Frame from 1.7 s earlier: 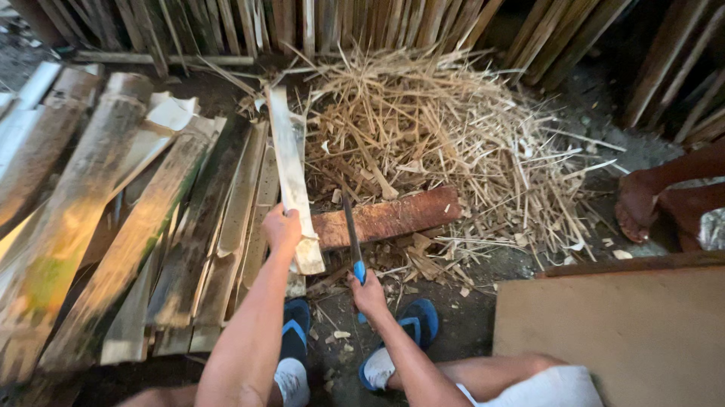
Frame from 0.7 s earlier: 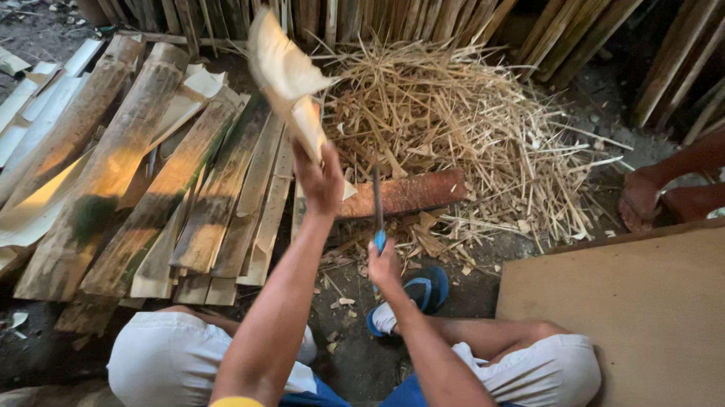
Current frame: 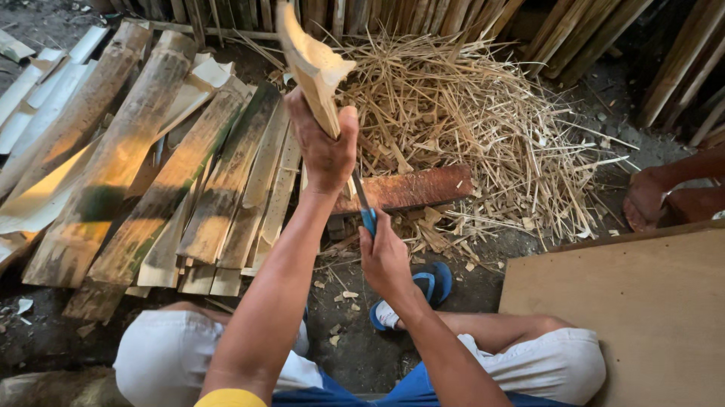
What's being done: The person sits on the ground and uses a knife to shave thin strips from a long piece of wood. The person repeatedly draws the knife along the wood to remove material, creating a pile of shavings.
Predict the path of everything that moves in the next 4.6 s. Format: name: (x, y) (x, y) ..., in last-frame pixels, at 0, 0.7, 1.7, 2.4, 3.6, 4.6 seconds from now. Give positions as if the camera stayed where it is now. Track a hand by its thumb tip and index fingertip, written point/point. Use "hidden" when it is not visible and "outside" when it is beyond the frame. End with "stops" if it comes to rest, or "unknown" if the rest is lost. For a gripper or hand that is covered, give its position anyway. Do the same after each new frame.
split bamboo slat: (321, 102) (322, 104) (326, 105) (301, 105) (298, 107) (295, 134)
long knife with blue handle: (360, 192) (362, 192) (361, 210) (358, 199) (360, 206) (335, 138)
left hand: (347, 110)/(322, 87) (343, 107)/(308, 73) (344, 113)/(311, 80) (322, 108)/(297, 86) (324, 111)/(294, 87) (299, 136)/(302, 155)
right hand: (362, 229)/(374, 210) (364, 224)/(376, 210) (363, 232)/(376, 227) (364, 225)/(376, 218) (368, 234)/(382, 226) (347, 218)/(359, 204)

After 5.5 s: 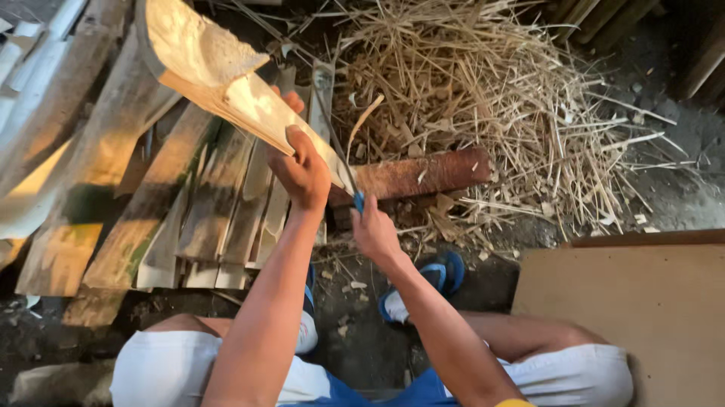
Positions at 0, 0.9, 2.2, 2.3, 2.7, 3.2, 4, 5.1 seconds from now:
split bamboo slat: (263, 113) (258, 105) (300, 89) (302, 91) (297, 93) (298, 91) (275, 79) (263, 84)
long knife with blue handle: (340, 153) (338, 158) (358, 117) (357, 119) (369, 144) (376, 166) (345, 122) (380, 180)
left hand: (292, 122)/(278, 87) (288, 135)/(277, 99) (318, 95)/(317, 86) (318, 101)/(316, 90) (318, 108)/(325, 95) (320, 104)/(336, 98) (299, 100)/(316, 91) (287, 100)/(253, 64)
right hand: (353, 206)/(366, 198) (356, 217)/(367, 203) (380, 216)/(392, 194) (380, 214)/(391, 197) (380, 211)/(394, 208) (384, 209)/(395, 203) (358, 206)/(369, 201) (384, 226)/(396, 227)

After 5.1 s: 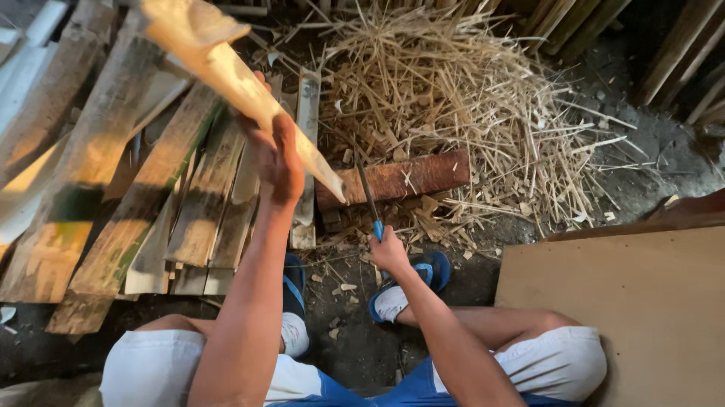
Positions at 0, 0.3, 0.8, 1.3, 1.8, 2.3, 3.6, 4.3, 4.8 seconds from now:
split bamboo slat: (255, 102) (295, 101) (291, 102) (274, 109) (264, 112) (250, 108) (220, 163) (214, 162) (209, 174)
long knife with blue handle: (367, 192) (345, 141) (350, 174) (363, 198) (325, 134) (362, 184) (360, 129) (342, 177) (347, 190)
left hand: (278, 116)/(245, 83) (337, 122)/(278, 84) (332, 120)/(267, 80) (317, 118)/(252, 87) (315, 114)/(244, 110) (304, 108)/(229, 103) (321, 182)/(307, 162) (323, 184)/(310, 164) (319, 185)/(306, 169)
right hand: (372, 236)/(383, 237) (368, 229)/(376, 216) (358, 228)/(371, 224) (372, 241)/(385, 236) (350, 222)/(363, 219) (361, 227)/(373, 224) (363, 200)/(374, 187) (352, 221)/(362, 220) (354, 212)/(368, 200)

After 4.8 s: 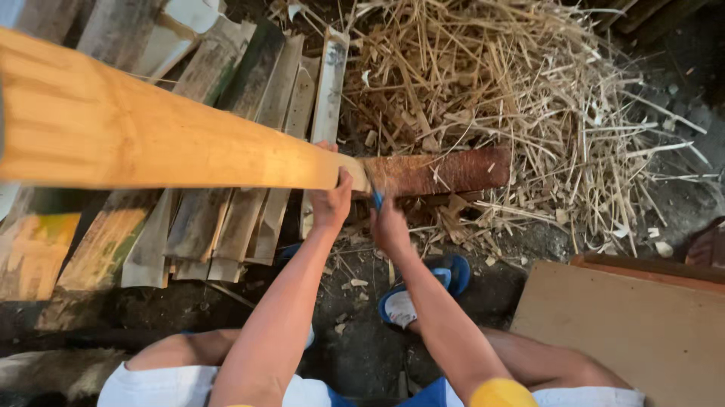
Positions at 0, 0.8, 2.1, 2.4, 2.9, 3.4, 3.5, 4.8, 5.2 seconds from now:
split bamboo slat: (215, 147) (216, 161) (226, 148) (231, 155) (225, 173) (232, 223) (243, 219) (325, 91) (308, 78)
long knife with blue handle: (369, 175) (385, 128) (379, 174) (380, 143) (384, 175) (389, 188) (394, 188) (377, 145) (362, 145)
left hand: (339, 169)/(326, 148) (343, 174)/(327, 150) (351, 174)/(338, 150) (347, 174)/(329, 152) (328, 180)/(301, 160) (319, 204)/(325, 169) (315, 209)/(322, 171) (366, 90)/(301, 28) (346, 82)/(288, 16)
right hand: (374, 202)/(391, 189) (389, 190)/(399, 184) (383, 212)/(394, 208) (388, 202)/(398, 200) (388, 220)/(395, 225) (386, 231)/(391, 235) (390, 233)/(393, 239) (385, 226)/(400, 206) (375, 230)/(388, 211)

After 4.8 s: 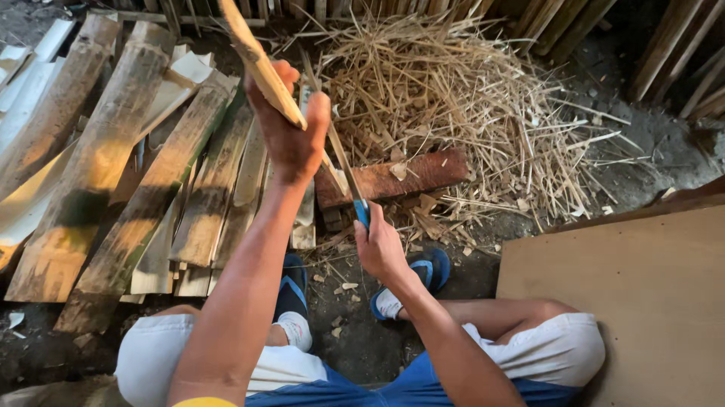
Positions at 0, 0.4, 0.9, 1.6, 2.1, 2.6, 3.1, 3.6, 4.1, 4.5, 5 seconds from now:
split bamboo slat: (289, 107) (275, 99) (267, 106) (260, 100) (255, 107) (260, 110) (275, 106) (275, 104) (265, 106) (273, 109) (267, 90)
long knife with blue handle: (341, 156) (327, 154) (342, 188) (306, 126) (320, 162) (344, 184) (367, 156) (377, 109) (359, 109) (347, 190) (358, 202)
left hand: (319, 105)/(267, 66) (302, 98)/(258, 60) (294, 102)/(249, 59) (287, 111)/(258, 63) (294, 125)/(276, 94) (295, 127)/(277, 95) (311, 123)/(281, 92) (313, 123)/(282, 91) (305, 122)/(276, 92) (309, 126)/(283, 98) (291, 99)/(285, 75)
right hand: (357, 222)/(368, 204) (347, 222)/(356, 205) (356, 225)/(367, 213) (333, 204)/(343, 193) (336, 211)/(346, 200) (351, 222)/(357, 225) (358, 198)/(373, 180) (361, 187)/(371, 178) (364, 184)/(371, 175) (357, 222)/(366, 210) (368, 232)/(378, 239)

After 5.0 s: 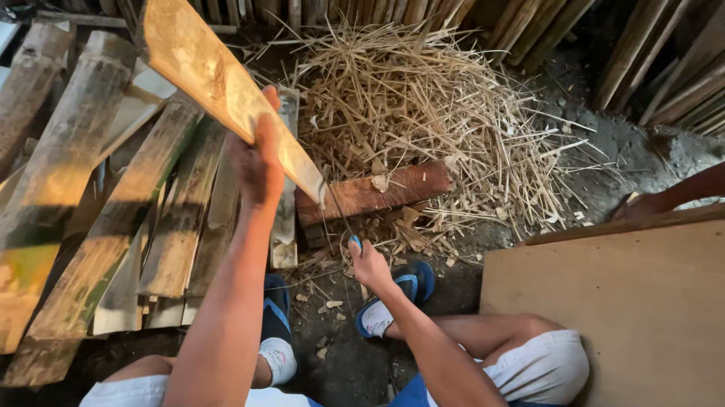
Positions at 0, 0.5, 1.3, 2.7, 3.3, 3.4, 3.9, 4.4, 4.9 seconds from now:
split bamboo slat: (240, 107) (232, 123) (223, 122) (253, 109) (236, 114) (237, 110) (238, 132) (208, 162) (194, 166)
long knife with blue handle: (340, 213) (325, 179) (330, 178) (354, 211) (317, 155) (319, 168) (358, 218) (357, 212) (336, 176)
left hand: (265, 117)/(260, 91) (242, 117)/(237, 98) (239, 124)/(262, 121) (309, 138)/(235, 105) (291, 123)/(220, 111) (291, 123)/(220, 113) (302, 168)/(271, 152) (298, 190)/(286, 168) (295, 189)/(287, 173)
right hand: (351, 243)/(362, 249) (334, 220)/(337, 229) (346, 228)/(346, 242) (364, 239)/(367, 254) (343, 229)/(342, 242) (346, 235)/(346, 243) (357, 257)/(365, 264) (361, 256)/(371, 256) (336, 219)/(346, 210)

